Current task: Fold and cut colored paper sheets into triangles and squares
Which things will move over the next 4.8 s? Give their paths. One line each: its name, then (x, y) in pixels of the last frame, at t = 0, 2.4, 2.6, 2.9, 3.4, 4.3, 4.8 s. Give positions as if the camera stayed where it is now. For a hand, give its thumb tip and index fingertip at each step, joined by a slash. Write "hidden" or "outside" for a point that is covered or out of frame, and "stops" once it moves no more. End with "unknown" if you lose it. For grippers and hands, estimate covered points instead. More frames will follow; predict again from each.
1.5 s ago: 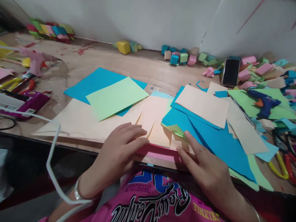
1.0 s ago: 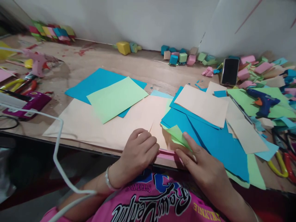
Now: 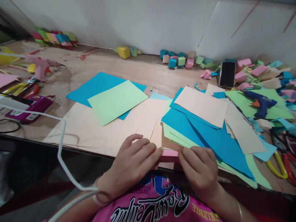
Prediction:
pink paper sheet: (170, 154) (208, 183) (181, 147) (165, 157) (177, 164) (171, 142) (204, 161)
left hand: (157, 158)/(162, 153) (130, 197)/(148, 203) (140, 184)/(155, 178) (144, 186)/(151, 173) (147, 193)/(157, 182) (147, 148)/(131, 119) (130, 141)/(128, 108)

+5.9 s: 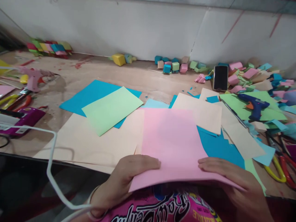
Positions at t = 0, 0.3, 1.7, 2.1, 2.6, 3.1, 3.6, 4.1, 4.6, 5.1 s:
pink paper sheet: (173, 148) (179, 143) (181, 142) (177, 143) (176, 143) (177, 142) (178, 142) (179, 141) (176, 139) (176, 140)
left hand: (154, 178)/(164, 169) (149, 151)/(151, 154) unknown
right hand: (217, 182)/(206, 174) (208, 157)/(209, 156) (203, 152)/(208, 150) (205, 153)/(211, 154) (201, 149)/(207, 150) (201, 147)/(206, 150) (201, 146)/(206, 145) (200, 156)/(200, 147) (198, 153)/(198, 144) (198, 152)/(198, 143)

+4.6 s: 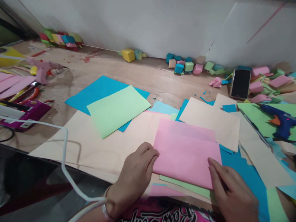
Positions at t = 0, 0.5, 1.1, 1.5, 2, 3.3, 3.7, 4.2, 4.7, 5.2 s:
left hand: (154, 156)/(159, 157) (154, 156)/(159, 157) (154, 156)/(158, 157) (156, 157)/(164, 152) (175, 161)/(174, 151) (176, 170)/(175, 147) (193, 209)/(193, 198) (152, 190)/(156, 181) (161, 179)/(166, 169) (165, 181)/(166, 175)
right hand: (211, 171)/(211, 160) (211, 170)/(211, 159) (212, 170)/(211, 159) (211, 168)/(210, 158) (212, 168)/(210, 159) (220, 205)/(208, 189) (209, 198)/(200, 187) (216, 200)/(200, 188) (206, 198)/(198, 184) (184, 192)/(180, 178)

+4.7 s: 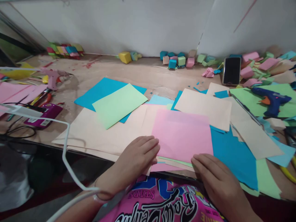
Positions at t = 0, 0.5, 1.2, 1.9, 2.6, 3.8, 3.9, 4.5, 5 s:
pink paper sheet: (182, 136) (182, 136) (184, 141) (201, 135) (195, 135) stops
left hand: (159, 157)/(162, 149) (162, 159)/(163, 154) (166, 166)/(166, 162) (169, 159)/(177, 158) (171, 151)/(169, 156) (165, 153)/(166, 156) (165, 153)/(166, 156) (167, 149)/(166, 154) (168, 151)/(168, 153)
right hand: (200, 172)/(192, 160) (179, 166)/(175, 155) (178, 170)/(172, 166) (219, 167)/(212, 161) (210, 158)/(211, 162) (203, 149)/(212, 161) (203, 148)/(212, 161) stops

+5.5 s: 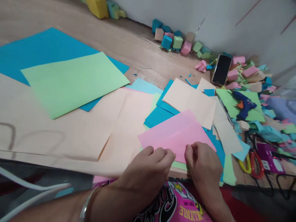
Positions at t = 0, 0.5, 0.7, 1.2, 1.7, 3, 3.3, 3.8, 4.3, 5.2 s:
pink paper sheet: (178, 134) (179, 136) (179, 137) (180, 136) (183, 139) (184, 140) (182, 138) (186, 148) (192, 158) (184, 129)
left hand: (165, 168)/(170, 160) (163, 168)/(172, 158) (161, 168)/(173, 155) (177, 188)/(184, 159) (156, 183)/(158, 153) (166, 160)/(173, 152) (166, 160)/(172, 152) (164, 157)/(169, 150) (164, 158)/(167, 153) (149, 144)/(147, 143)
right hand: (190, 146)/(192, 153) (185, 167)/(184, 157) (196, 174)/(196, 164) (192, 173)/(192, 164) (193, 174)/(192, 166) unknown

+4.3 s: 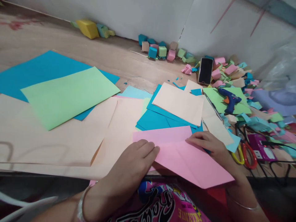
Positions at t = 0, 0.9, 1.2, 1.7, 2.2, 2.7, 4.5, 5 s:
pink paper sheet: (183, 154) (174, 128) (170, 130) (169, 129) (171, 129) (169, 130) (168, 135) (163, 70)
thin metal knife: (213, 107) (213, 107) (213, 107) (213, 107) (213, 107) (213, 107) (211, 100) (250, 88)
left hand: (154, 156)/(159, 152) (141, 146)/(140, 145) (141, 145)/(138, 146) (144, 148)/(147, 148) (150, 155)/(162, 146) (132, 158)/(142, 151) (147, 149)/(149, 145) (121, 85)/(111, 81)
right hand: (196, 148)/(188, 143) (191, 139)/(194, 143) (189, 139)/(198, 145) (190, 140)/(192, 141) (176, 157)/(169, 146) (197, 153)/(190, 144) (215, 109)/(214, 106) (234, 96)/(231, 94)

